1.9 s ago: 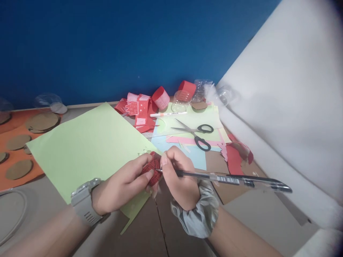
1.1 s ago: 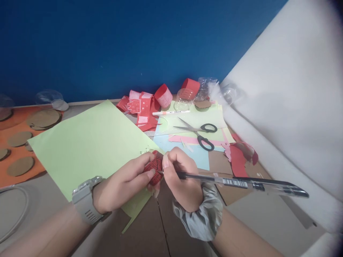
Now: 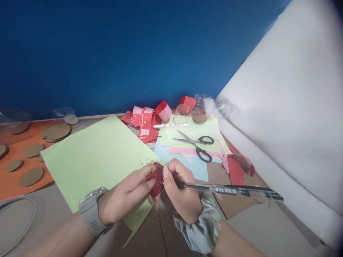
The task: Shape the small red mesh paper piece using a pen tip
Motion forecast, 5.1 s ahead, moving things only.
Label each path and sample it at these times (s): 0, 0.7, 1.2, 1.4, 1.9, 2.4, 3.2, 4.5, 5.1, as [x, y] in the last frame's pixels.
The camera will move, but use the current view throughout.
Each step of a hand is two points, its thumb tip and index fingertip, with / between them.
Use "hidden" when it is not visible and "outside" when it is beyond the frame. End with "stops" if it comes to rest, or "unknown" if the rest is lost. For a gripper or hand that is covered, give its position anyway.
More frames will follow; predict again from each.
black ballpoint pen with clear barrel: [223, 190] [223, 187] [224, 185] [224, 184] [232, 191] [239, 203] [230, 187] [228, 184] [228, 185]
left hand: [158, 179]/[158, 190] [158, 180]/[159, 192] [158, 179]/[159, 191] [158, 178]/[159, 190] [166, 187]/[167, 187] [166, 189]/[166, 195] [166, 186]/[166, 198] stops
right hand: [164, 170]/[171, 182] [164, 170]/[171, 182] [164, 168]/[171, 181] [164, 168]/[171, 181] [173, 164]/[176, 179] [171, 171]/[174, 183] [167, 168]/[171, 180] stops

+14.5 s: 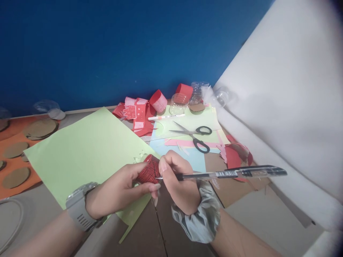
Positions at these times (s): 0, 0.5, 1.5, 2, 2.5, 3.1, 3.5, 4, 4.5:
black ballpoint pen with clear barrel: [222, 174] [220, 171] [220, 171] [219, 171] [219, 169] [234, 179] [228, 172] [226, 172] [225, 172]

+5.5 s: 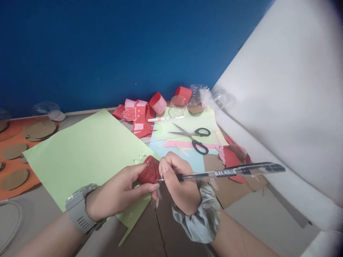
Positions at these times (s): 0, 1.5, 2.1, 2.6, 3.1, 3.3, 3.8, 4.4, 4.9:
black ballpoint pen with clear barrel: [222, 173] [229, 179] [228, 176] [227, 175] [226, 175] [226, 175] [225, 175] [222, 171] [233, 179]

